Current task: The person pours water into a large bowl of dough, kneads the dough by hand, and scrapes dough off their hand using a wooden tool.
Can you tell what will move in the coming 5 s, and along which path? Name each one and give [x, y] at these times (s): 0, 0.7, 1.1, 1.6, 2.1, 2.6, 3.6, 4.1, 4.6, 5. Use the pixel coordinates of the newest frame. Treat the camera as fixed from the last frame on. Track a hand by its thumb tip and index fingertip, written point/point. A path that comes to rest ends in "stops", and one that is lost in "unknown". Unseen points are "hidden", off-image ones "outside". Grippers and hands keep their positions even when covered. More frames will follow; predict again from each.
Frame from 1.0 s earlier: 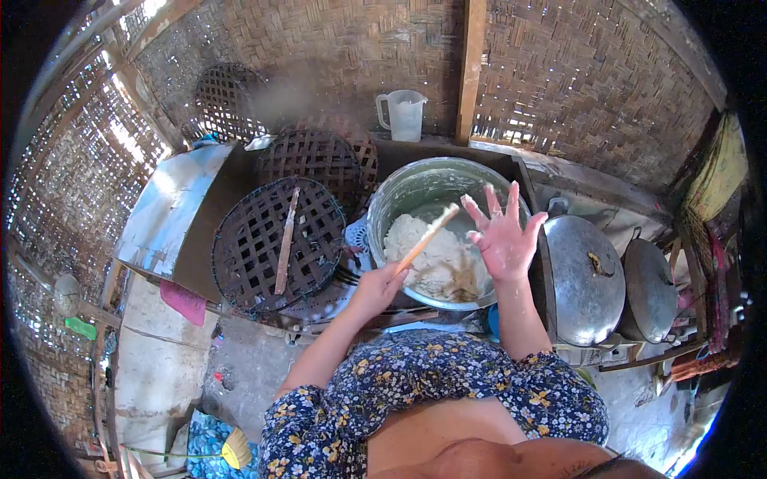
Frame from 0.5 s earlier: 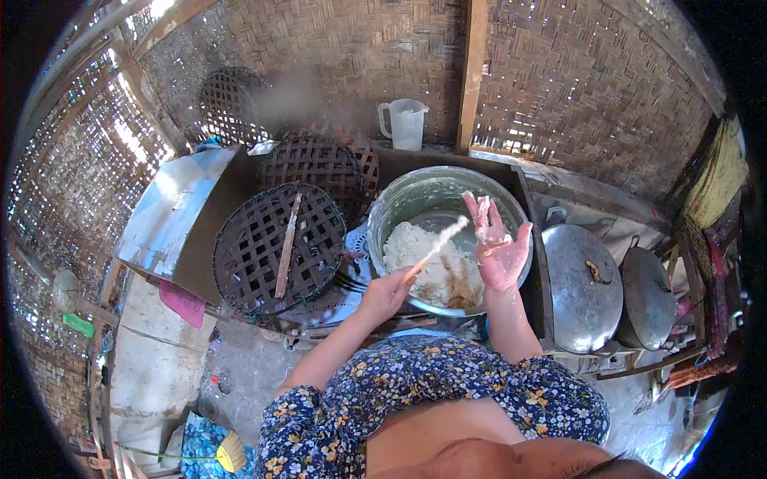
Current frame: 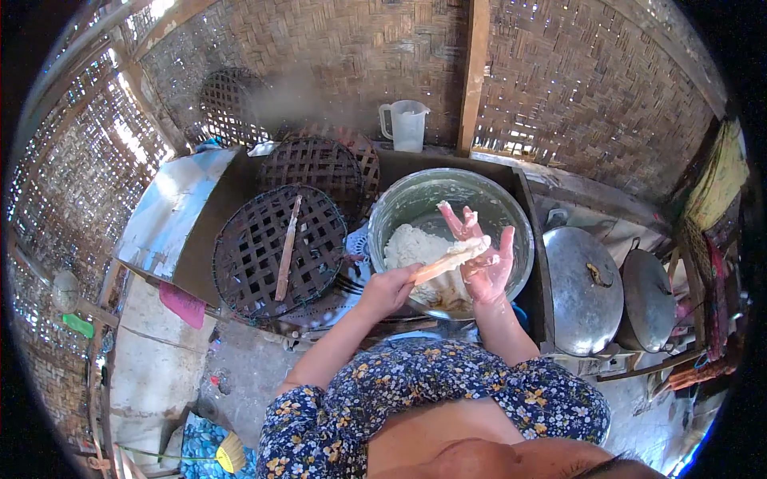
wooden spatula: [446, 262] [438, 275] [440, 280] [441, 271] [414, 242] [429, 241] [414, 238] [416, 241] [417, 244] [428, 251]
left hand: [411, 283]/[418, 267] [405, 295]/[411, 279] [407, 298]/[416, 279] [402, 285]/[412, 265] [393, 272]/[396, 256] [411, 277]/[411, 265] [394, 273]/[395, 266] unknown
right hand: [516, 224]/[476, 208] [532, 225]/[488, 199] [539, 223]/[490, 195] [533, 225]/[486, 196] [521, 267]/[521, 206] [462, 295]/[504, 222] [436, 316]/[427, 275] [439, 311]/[432, 271] [455, 299]/[437, 270] [498, 272]/[446, 270]

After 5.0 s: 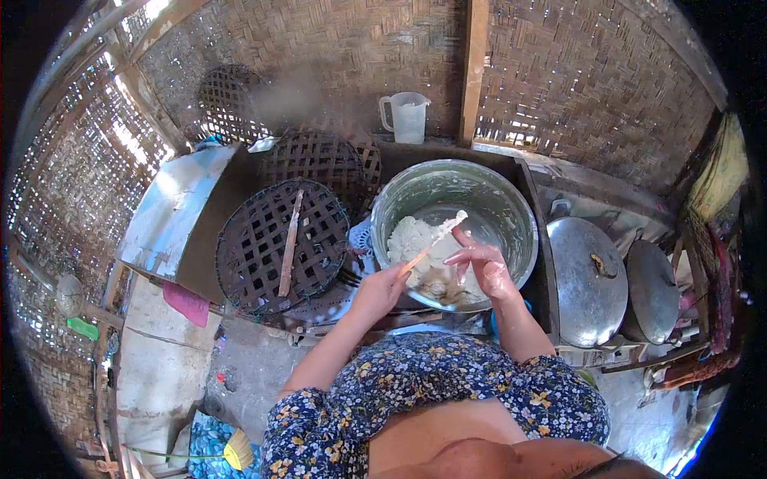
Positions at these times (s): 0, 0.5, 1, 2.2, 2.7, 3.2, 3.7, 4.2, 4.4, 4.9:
wooden spatula: [431, 244] [429, 239] [428, 247] [442, 256] [438, 251] [437, 248] [442, 254] [435, 245] [425, 238] [417, 269]
left hand: [407, 276]/[407, 264] [403, 273]/[403, 260] [404, 281]/[404, 268] [412, 286]/[414, 270] [410, 284]/[411, 270] [409, 282]/[409, 267] [412, 288]/[413, 272] [410, 282]/[410, 270] [405, 279]/[405, 267] [387, 281]/[398, 262]
right hand: [503, 265]/[450, 263] [534, 226]/[488, 229] [559, 222]/[517, 189] [538, 221]/[506, 196] [532, 223]/[503, 203] [527, 224]/[495, 208] [531, 247]/[530, 197] [493, 262]/[522, 203] [480, 255]/[510, 198] [429, 270]/[422, 257]

